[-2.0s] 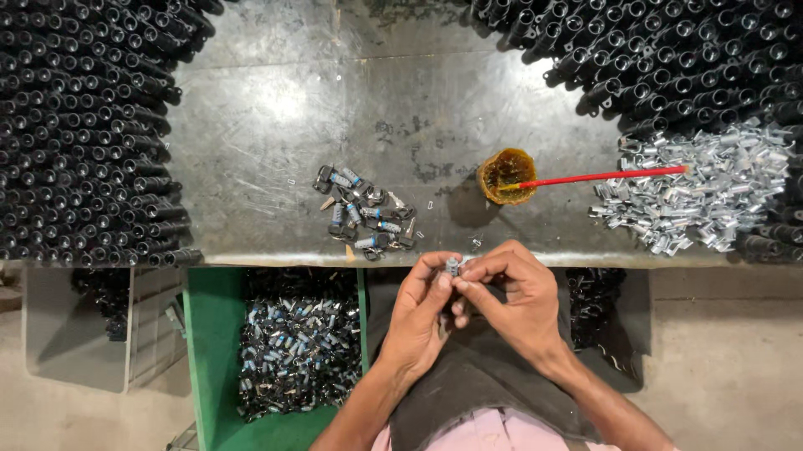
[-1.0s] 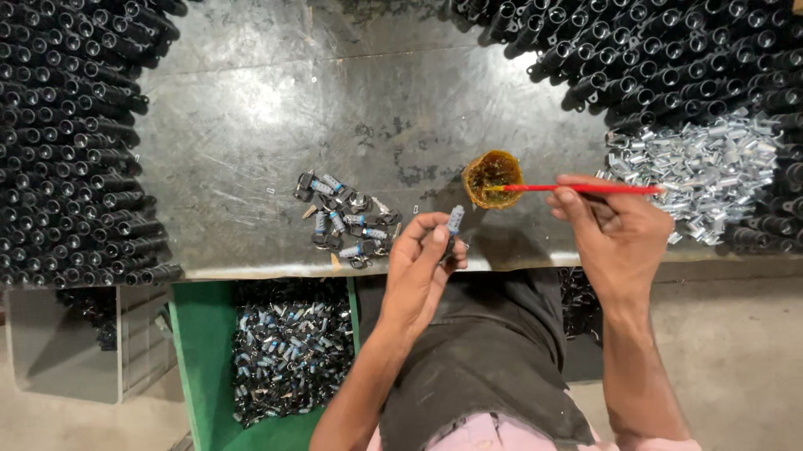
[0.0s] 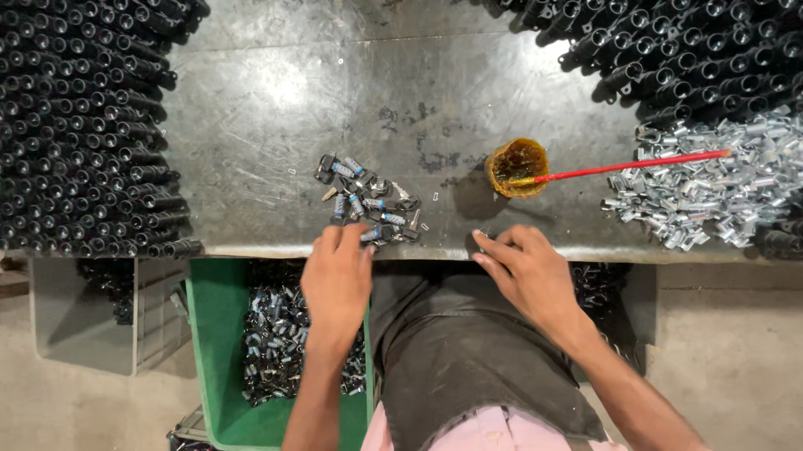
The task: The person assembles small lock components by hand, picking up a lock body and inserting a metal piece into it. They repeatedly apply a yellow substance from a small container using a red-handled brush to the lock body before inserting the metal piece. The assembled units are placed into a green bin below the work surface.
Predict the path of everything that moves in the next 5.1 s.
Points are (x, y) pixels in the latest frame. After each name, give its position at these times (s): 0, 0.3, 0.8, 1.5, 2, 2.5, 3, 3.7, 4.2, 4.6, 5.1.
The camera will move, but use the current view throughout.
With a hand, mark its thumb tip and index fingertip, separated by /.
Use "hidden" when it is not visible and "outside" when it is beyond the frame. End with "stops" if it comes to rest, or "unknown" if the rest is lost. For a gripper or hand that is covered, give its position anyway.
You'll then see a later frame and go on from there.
red-handled brush: (620, 167) (620, 167) (620, 167) (620, 167) (605, 172) (619, 196) (609, 166) (609, 166) (609, 166) (609, 166) (636, 195)
lock cylinder with keys: (371, 234) (369, 226) (456, 271) (466, 263) (477, 210) (476, 216) hidden hidden hidden hidden hidden
lock cylinder with keys: (393, 219) (393, 219) (393, 219) (393, 219) (393, 219) (393, 219) (393, 219) (440, 268) (450, 263) (462, 274) (479, 193)
left hand: (370, 250)/(362, 228) (370, 227)/(362, 219) (453, 261)/(469, 279) (455, 274)/(465, 257) (462, 221)/(471, 214) (456, 221)/(473, 214) (396, 249)/(389, 230) (439, 269)/(445, 260) (442, 273)/(450, 261) (451, 277)/(463, 262) (461, 205)/(473, 201)
right hand: (480, 260)/(478, 236) (469, 269)/(462, 236) (506, 263)/(506, 252) (478, 272)/(484, 265) (592, 177)/(596, 164) (602, 193)/(603, 185) (474, 251)/(474, 229) (478, 275)/(481, 267) (463, 278)/(469, 268) (503, 266)/(515, 231) (623, 189)/(617, 182)

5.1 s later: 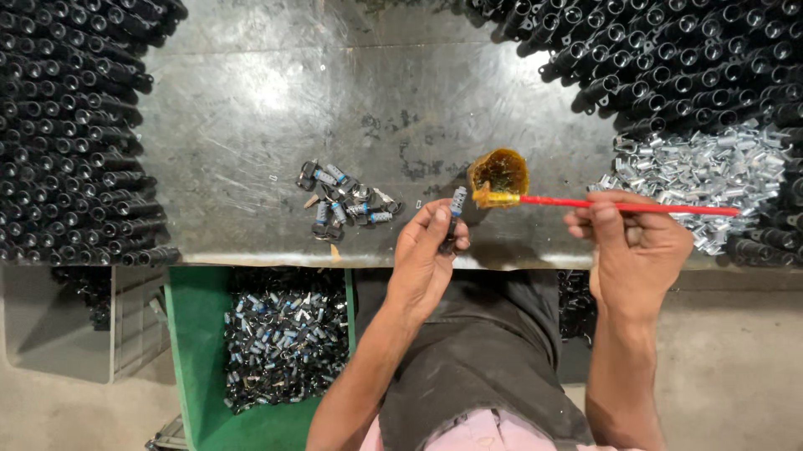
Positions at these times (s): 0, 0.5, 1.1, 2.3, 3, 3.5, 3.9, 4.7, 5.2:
red-handled brush: (609, 204) (585, 166) (585, 166) (585, 166) (585, 166) (585, 166) (607, 210) (586, 172) (586, 172)
lock cylinder with keys: (356, 209) (356, 209) (345, 259) (436, 266) (443, 269) (447, 256) (460, 208) hidden hidden
lock cylinder with keys: (380, 217) (380, 217) (380, 217) (380, 217) (380, 217) (380, 217) (380, 217) (380, 217) (395, 253)
left hand: (439, 215)/(452, 210) (362, 285)/(359, 284) (340, 257)/(353, 252) (431, 273)/(439, 260) (434, 277)/(444, 262) (436, 275)/(441, 254) (444, 219)/(454, 214) (397, 253)/(394, 233) (386, 256)/(399, 251)
right hand: (597, 197)/(591, 191) (532, 237)/(532, 224) (437, 278)/(437, 246) (452, 276)/(456, 269) (457, 278)/(469, 266) (556, 205)/(582, 167) (607, 203)/(606, 197) (472, 270)/(467, 244) (448, 271)/(445, 255)

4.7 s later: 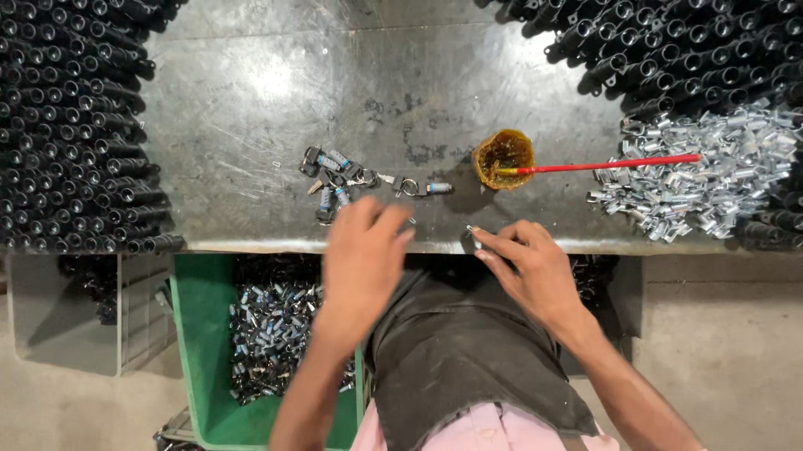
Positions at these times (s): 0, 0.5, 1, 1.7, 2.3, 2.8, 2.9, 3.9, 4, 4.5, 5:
lock cylinder with keys: (437, 188) (405, 238) (441, 255) (465, 261) (483, 262) (452, 258) (428, 273) hidden hidden hidden hidden
lock cylinder with keys: (339, 159) (339, 159) (339, 159) (339, 159) (339, 159) (339, 159) (339, 159) (381, 168) (367, 193) (450, 260) (455, 263)
left hand: (407, 239)/(404, 219) (396, 241)/(410, 236) (433, 267)/(439, 253) (456, 274)/(456, 259) (479, 273)/(477, 258) (434, 261)/(445, 251) (426, 282)/(431, 258) (379, 180)/(371, 163) (379, 195)/(368, 186) (445, 270)/(454, 255) (447, 275)/(452, 263)
right hand: (482, 257)/(477, 231) (457, 259)/(455, 242) (450, 267)/(457, 257) (525, 258)/(511, 264) (513, 254)/(498, 262) (515, 237)/(498, 230) (520, 238)/(504, 230) (468, 257)/(460, 230) (470, 258)/(460, 240) (469, 277)/(477, 267) (469, 277)/(472, 266)

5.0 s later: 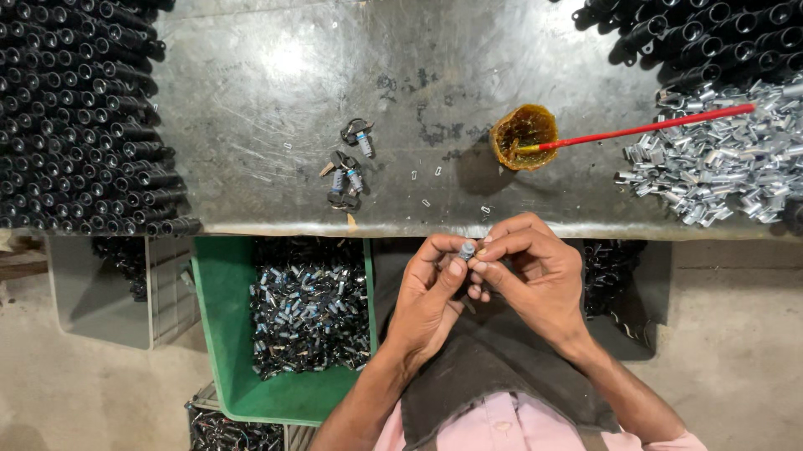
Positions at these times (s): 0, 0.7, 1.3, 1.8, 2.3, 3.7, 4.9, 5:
lock cylinder with keys: (467, 251) (478, 261) (483, 264) (487, 262) (431, 259) hidden hidden hidden
lock cylinder with keys: (336, 182) (336, 182) (336, 182) (336, 182) (336, 182) (419, 210) (471, 248) (474, 254)
left hand: (458, 262)/(464, 250) (467, 268)/(477, 254) (478, 277)/(475, 262) (474, 268)/(476, 256) (421, 260)/(433, 242) (416, 221)/(419, 206) (463, 262)/(469, 246) (466, 262)/(474, 248)
right hand: (482, 264)/(485, 253) (510, 268)/(511, 254) (512, 257)/(502, 273) (499, 242)/(483, 247) (525, 231)/(513, 217) (528, 219)/(522, 200) (485, 259)/(491, 251) (483, 264)/(492, 253)

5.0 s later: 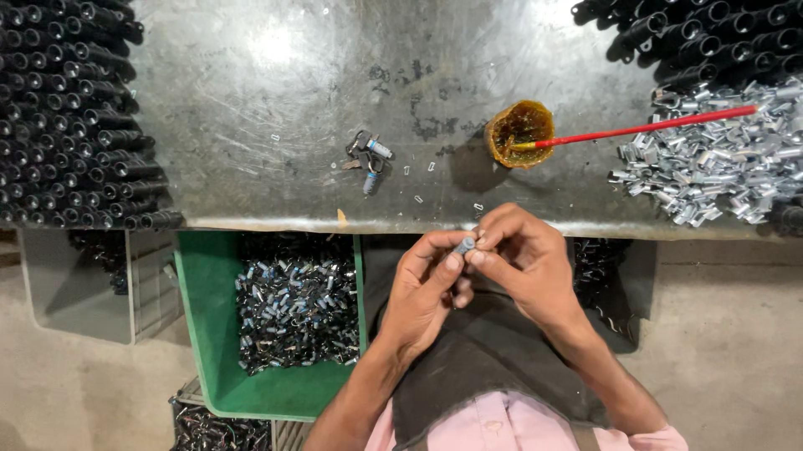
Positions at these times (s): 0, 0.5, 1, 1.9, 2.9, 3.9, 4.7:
red-handled brush: (634, 129) (621, 147) (655, 186) (642, 109) stops
lock cylinder with keys: (465, 247) (469, 185) (467, 199) hidden hidden hidden hidden
lock cylinder with keys: (370, 182) (370, 182) (370, 182) (346, 194) (452, 234) (431, 199) (434, 211)
left hand: (457, 255)/(466, 241) (454, 194)/(462, 189) (450, 204)/(468, 189) (338, 189)/(345, 180) (463, 237)/(465, 247) (440, 201)/(437, 193) (436, 227)/(447, 209)
right hand: (474, 257)/(483, 246) (603, 157)/(610, 147) (624, 169)/(628, 160) (492, 244)/(488, 232) (485, 251)/(486, 248) (498, 211)/(492, 218) (488, 219)/(488, 214)

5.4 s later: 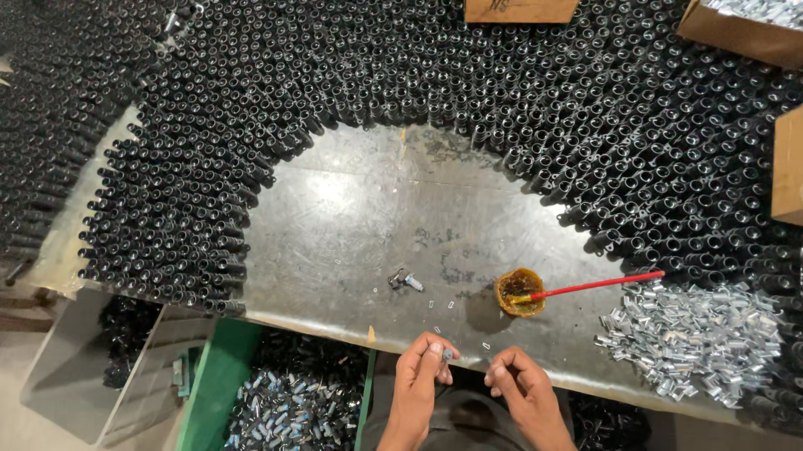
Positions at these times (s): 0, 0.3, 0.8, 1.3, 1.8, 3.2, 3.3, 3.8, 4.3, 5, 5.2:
red-handled brush: (588, 286) (588, 286) (588, 286) (588, 286) (588, 286) (621, 321) (608, 325) (581, 294) stops
lock cylinder with keys: (445, 356) (449, 333) (440, 287) (465, 325) (485, 352) (496, 321) (494, 324) hidden hidden hidden hidden
lock cylinder with keys: (412, 282) (412, 282) (412, 282) (412, 282) (412, 282) (412, 282) (412, 282) (412, 282) (422, 283) (465, 346) (466, 344)
left hand: (437, 343)/(455, 353) (435, 329)/(456, 333) (432, 297)/(445, 281) (454, 321)/(467, 321) (476, 365)/(482, 349) (481, 325)/(491, 324) (479, 329)/(489, 328) (390, 395)/(398, 387) (419, 292)/(422, 279) (459, 363)/(466, 353) (461, 365)/(468, 356)
right hand: (496, 369)/(494, 377) (493, 375)/(493, 379) (492, 395)/(497, 393) (491, 388)/(497, 385) (502, 370)/(511, 366) (630, 326)/(625, 323) (623, 334)/(618, 330) (503, 387)/(498, 361) (496, 382)/(495, 354) (480, 373)/(486, 363) (478, 367)/(481, 358)

